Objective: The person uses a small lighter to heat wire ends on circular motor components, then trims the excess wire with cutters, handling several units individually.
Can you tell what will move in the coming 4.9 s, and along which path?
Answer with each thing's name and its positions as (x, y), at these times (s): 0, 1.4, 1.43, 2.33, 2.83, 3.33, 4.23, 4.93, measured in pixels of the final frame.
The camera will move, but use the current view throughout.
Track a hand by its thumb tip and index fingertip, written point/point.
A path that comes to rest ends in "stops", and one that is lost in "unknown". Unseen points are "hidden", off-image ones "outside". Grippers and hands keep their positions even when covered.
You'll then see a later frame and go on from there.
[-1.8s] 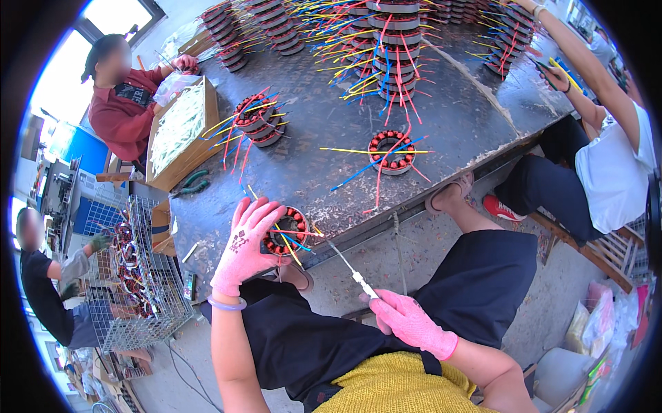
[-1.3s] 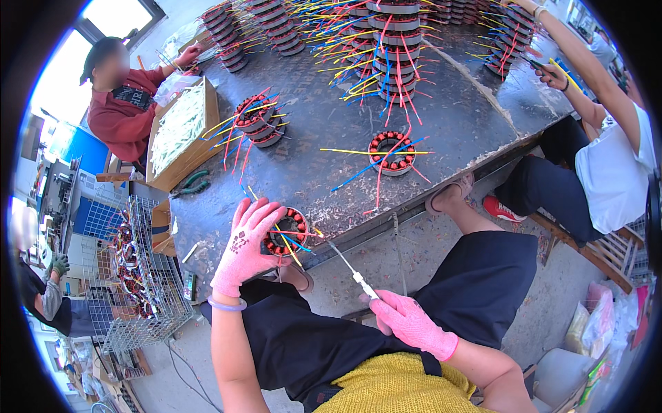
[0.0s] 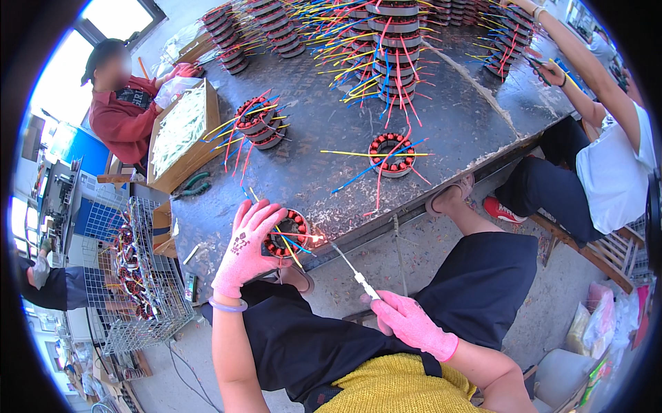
small gas torch with white handle: (360, 279) (435, 228) (435, 229) (429, 234) (431, 235) (435, 243) (442, 235) (404, 264)
ring motor stator with colored wires: (286, 233) (242, 107) stops
ring motor stator with colored wires: (392, 155) (392, 155) (392, 155) (392, 155) (392, 155) (392, 155) (384, 151) (302, 216)
left hand: (286, 262)/(284, 212) (257, 122)/(233, 100) (259, 123)/(236, 99) (258, 121)/(234, 105) (254, 114)/(237, 103) (253, 115)/(236, 101) (390, 180)/(373, 139) (317, 234)/(294, 180)
right hand: (374, 303)/(362, 304) (449, 254)/(440, 274) (448, 253)/(440, 273) (442, 262)/(436, 283) (443, 264)/(433, 276) (448, 271)/(434, 288) (455, 266)/(434, 258) (422, 263)/(426, 283)

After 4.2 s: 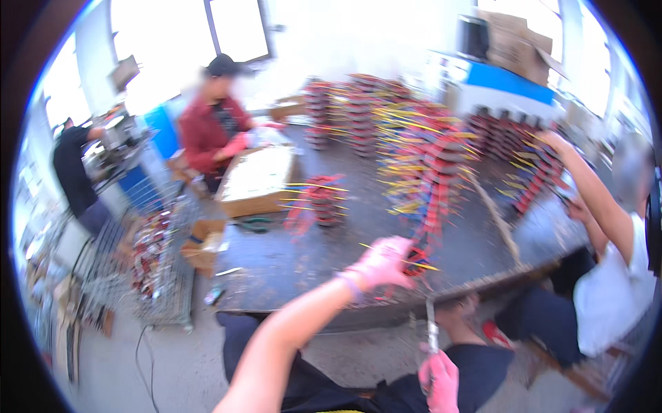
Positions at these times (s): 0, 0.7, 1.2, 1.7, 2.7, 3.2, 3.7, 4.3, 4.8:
small gas torch with white handle: (432, 330) (396, 345) (373, 352) (368, 353) (365, 353) stops
ring motor stator with colored wires: (413, 260) (337, 284) (320, 284) stops
left hand: (410, 283)/(409, 249) (341, 302)/(341, 257) (323, 310)/(325, 265) stops
right hand: (434, 354)/(421, 347) (410, 346)/(408, 363) (378, 373)/(370, 370) (372, 373)/(365, 369) (369, 373)/(360, 370) stops

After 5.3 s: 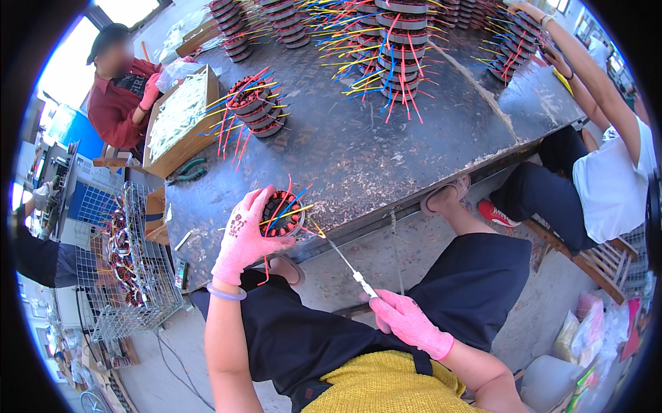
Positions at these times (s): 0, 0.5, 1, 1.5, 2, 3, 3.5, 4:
small gas torch with white handle: (359, 278) (357, 279) (359, 279) (358, 279) (359, 279) (360, 279) (380, 268) (392, 258)
ring motor stator with colored wires: (280, 215) (281, 215) (282, 213) (281, 213) (281, 214) (281, 214) (255, 203) (261, 230)
left hand: (287, 242)/(270, 187) (286, 242)/(269, 186) (286, 242)/(270, 187) (290, 241)/(269, 186) (290, 241)/(269, 187) (290, 241)/(270, 186) (247, 223)/(251, 185) (207, 252)/(276, 204)
right hand: (373, 301)/(360, 300) (373, 301)/(360, 300) (373, 302)/(360, 301) (373, 302)/(361, 301) (373, 302)/(360, 301) (375, 303)/(362, 301) (393, 293)/(379, 289) (407, 282)/(409, 306)

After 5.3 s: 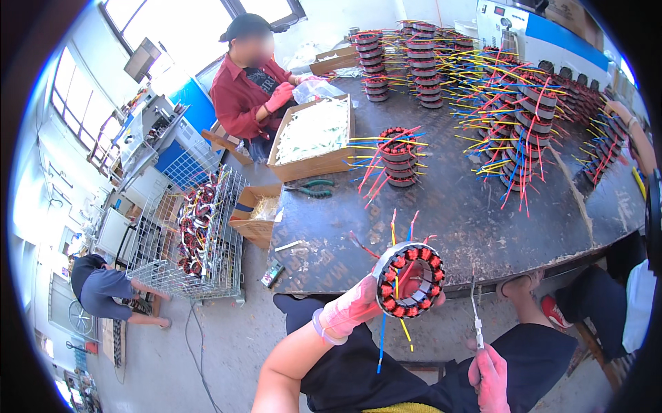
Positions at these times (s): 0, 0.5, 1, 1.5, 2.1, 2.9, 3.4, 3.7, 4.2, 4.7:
small gas torch with white handle: (478, 325) (477, 326) (471, 330) (452, 332) (443, 331) (437, 332) stops
ring motor stator with colored wires: (409, 280) (410, 274) (401, 265) (398, 266) (399, 263) stops
left hand: (363, 284)/(432, 253) (371, 274)/(429, 252) (400, 294)/(402, 237) (392, 292)/(409, 242) (394, 289)/(407, 238) (387, 288)/(399, 235) stops
right hand: (484, 347)/(476, 368) (482, 348)/(473, 368) (474, 356)/(463, 349) (456, 356)/(444, 350) (449, 355)/(437, 349) (443, 356)/(431, 351) stops

